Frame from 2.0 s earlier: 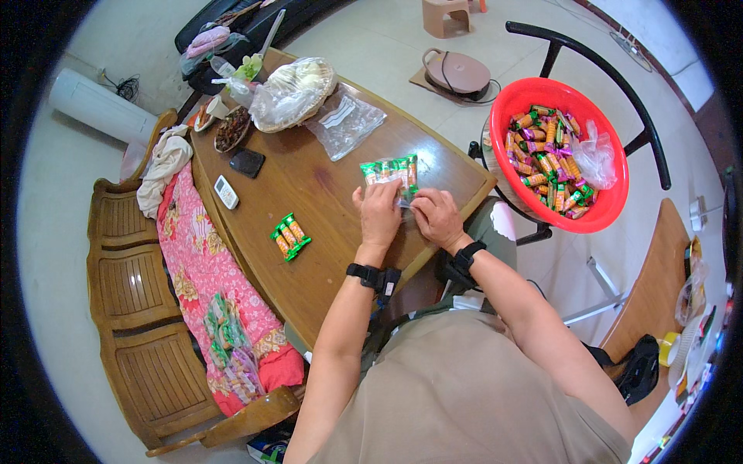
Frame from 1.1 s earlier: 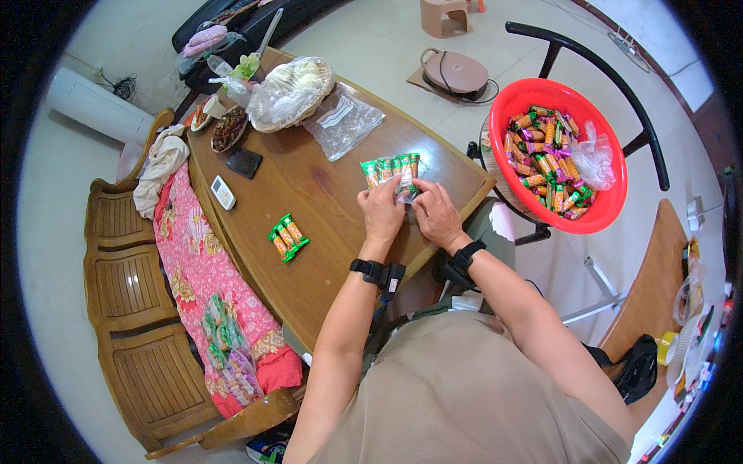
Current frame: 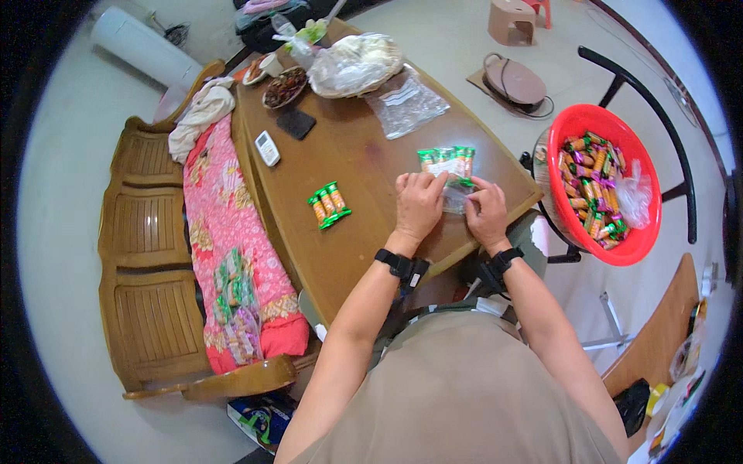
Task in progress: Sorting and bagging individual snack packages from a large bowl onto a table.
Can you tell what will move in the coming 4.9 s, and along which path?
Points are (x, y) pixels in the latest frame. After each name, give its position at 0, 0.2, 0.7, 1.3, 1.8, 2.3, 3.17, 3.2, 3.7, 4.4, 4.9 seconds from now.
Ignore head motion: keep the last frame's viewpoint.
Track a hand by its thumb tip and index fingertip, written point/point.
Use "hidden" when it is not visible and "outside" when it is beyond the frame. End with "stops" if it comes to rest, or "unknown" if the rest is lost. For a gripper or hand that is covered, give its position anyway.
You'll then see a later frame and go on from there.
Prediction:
green and orange snack packet: (337, 198) (337, 198) (343, 198) (381, 201) (439, 217) (440, 197) (444, 188) (444, 188) hidden hidden hidden
left hand: (441, 191)/(444, 177) (404, 208)/(403, 191) (357, 214)/(356, 204) (378, 222)/(380, 219) (431, 244)/(437, 236) (437, 220)/(441, 213) (434, 208)/(440, 183) (434, 207)/(439, 183) (434, 191)/(441, 174) (441, 183)/(438, 177) (434, 183)/(437, 177)

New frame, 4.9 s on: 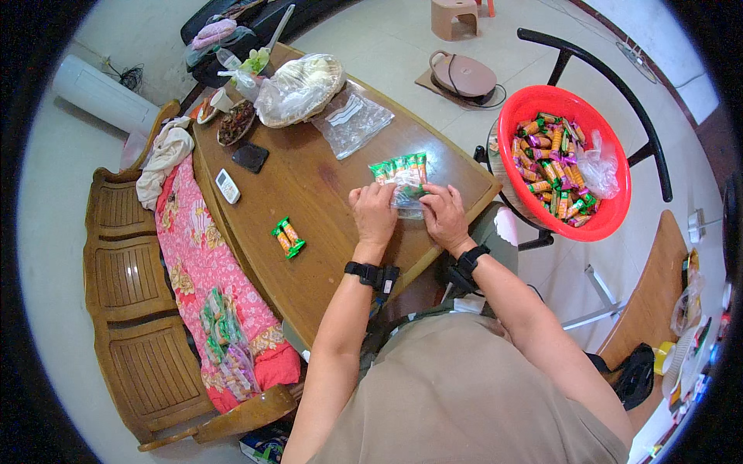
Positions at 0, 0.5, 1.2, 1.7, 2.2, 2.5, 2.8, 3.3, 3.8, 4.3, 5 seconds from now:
green and orange snack packet: (290, 233) (290, 233) (309, 228) (334, 225) (398, 242) (389, 220) (387, 207) (390, 199) (390, 197) (392, 192) hidden
left hand: (391, 194)/(393, 187) (375, 220)/(375, 203) (323, 240)/(321, 231) (339, 242)/(340, 235) (394, 265)/(397, 257) (394, 246)/(396, 235) (392, 235)/(394, 225) (388, 222)/(391, 212) (391, 216)/(393, 213) (393, 208)/(394, 207) (385, 207)/(381, 190)

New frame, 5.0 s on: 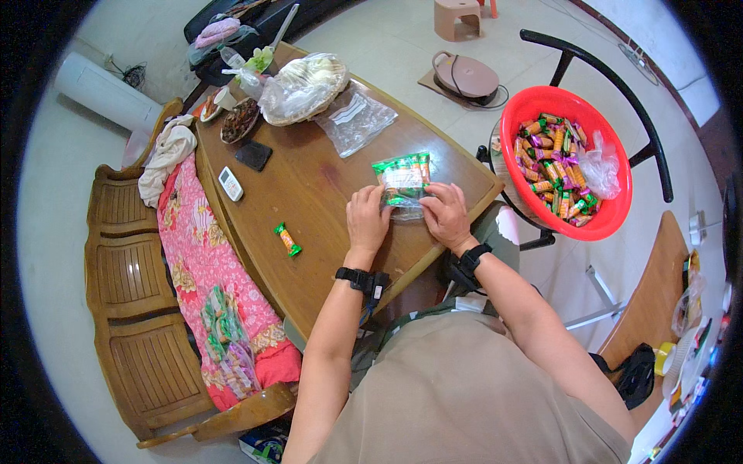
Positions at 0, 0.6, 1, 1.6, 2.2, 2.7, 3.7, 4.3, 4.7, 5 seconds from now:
green and orange snack packet: (287, 239) (287, 239) (287, 239) (287, 239) (287, 239) (287, 238) (402, 231) (390, 212) (385, 211) (384, 206)
left hand: (388, 205)/(384, 189) (392, 201)/(389, 181) (393, 197)/(389, 182) (396, 190)/(389, 185) (382, 214)/(383, 204) (304, 249)/(294, 236) (401, 256)/(407, 242) (396, 234)/(398, 223) (383, 227)/(385, 219) (388, 219)/(382, 206)

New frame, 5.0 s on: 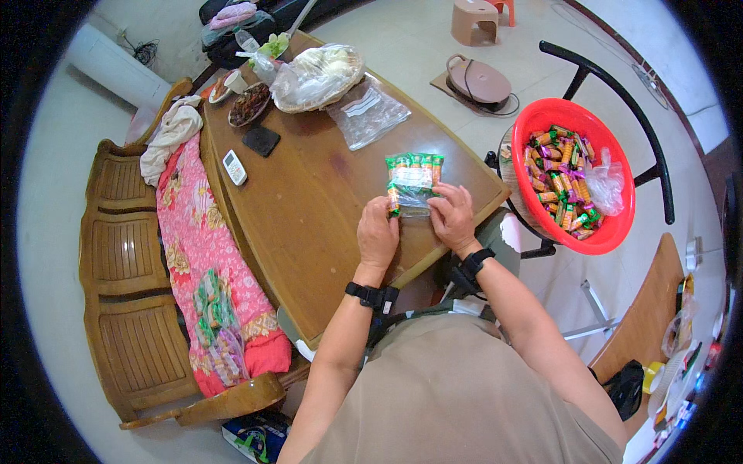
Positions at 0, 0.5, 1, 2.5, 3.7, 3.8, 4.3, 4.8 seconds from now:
clear zip bag of green snack packets: (413, 183) (414, 182) (413, 182) (411, 183) (411, 183) (411, 184) (402, 195) (405, 201)
green and orange snack packet: (392, 202) (392, 191) (391, 186) (389, 179) (388, 173) (388, 175) hidden hidden
left hand: (394, 215)/(389, 201) (386, 210)/(384, 201) (385, 200)/(387, 188) (387, 197)/(387, 184) (385, 196)/(385, 190) (383, 205)/(383, 199) (380, 229)/(378, 225) (382, 234)/(384, 228)
right hand: (433, 209)/(431, 202) (433, 209)/(431, 202) (431, 209)/(431, 202) (431, 209)/(431, 202) (430, 210)/(430, 203) (430, 210)/(431, 203) (429, 215)/(427, 210) (435, 221)/(435, 218)

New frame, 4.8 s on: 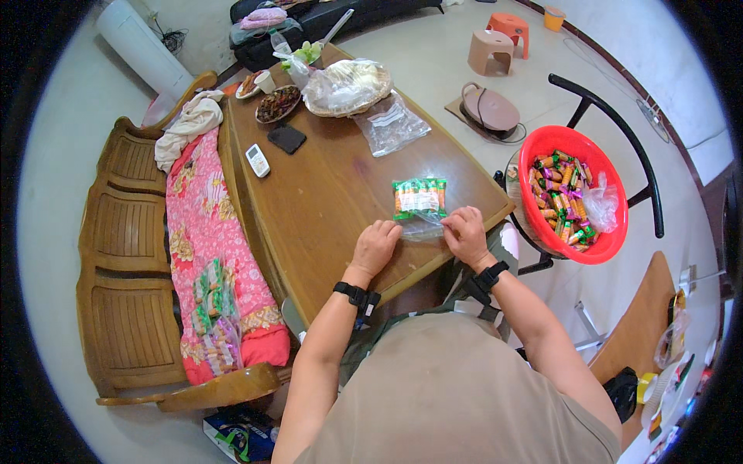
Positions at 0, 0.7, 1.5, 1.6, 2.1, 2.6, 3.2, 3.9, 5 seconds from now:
clear zip bag of green snack packets: (419, 206) (414, 239) (412, 232) (413, 231) (403, 236) (402, 236) (398, 238) (399, 238) (407, 235)
left hand: (395, 236)/(398, 230) (382, 217)/(382, 217) (386, 232)/(383, 216) (390, 231)/(390, 219) (388, 228)/(391, 223) (388, 227)/(390, 220) (384, 226)/(389, 220) (385, 228)/(391, 224) (389, 225)/(397, 221)
right hand: (446, 227)/(446, 224) (442, 216)/(436, 205) (429, 216)/(427, 216) (429, 215)/(427, 213) (408, 227)/(410, 215) (404, 231)/(399, 222) (397, 227)/(398, 222) (398, 226)/(402, 222) (418, 219)/(413, 208)

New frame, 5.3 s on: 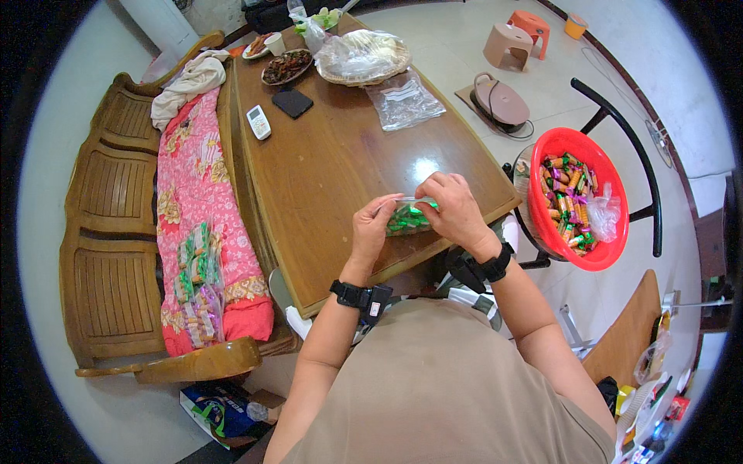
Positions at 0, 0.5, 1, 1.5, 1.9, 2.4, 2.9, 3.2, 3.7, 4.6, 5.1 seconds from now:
left hand: (394, 202)/(401, 197) (392, 201)/(399, 194) (393, 202)/(401, 199) (391, 203)/(399, 199) (383, 201)/(395, 200) (400, 204)/(404, 200) (396, 203)/(401, 200) (395, 201)/(398, 199) (394, 200)/(397, 199) (367, 201)/(374, 202) (393, 202)/(389, 187)
right hand: (422, 206)/(421, 196) (420, 206)/(421, 200) (414, 202)/(416, 199) (416, 199)/(415, 192) (416, 201)/(419, 199) (418, 199)/(423, 197) (441, 190)/(443, 188) (434, 200)/(434, 184) (422, 200)/(422, 198) (427, 195)/(427, 196) (429, 195)/(430, 195)

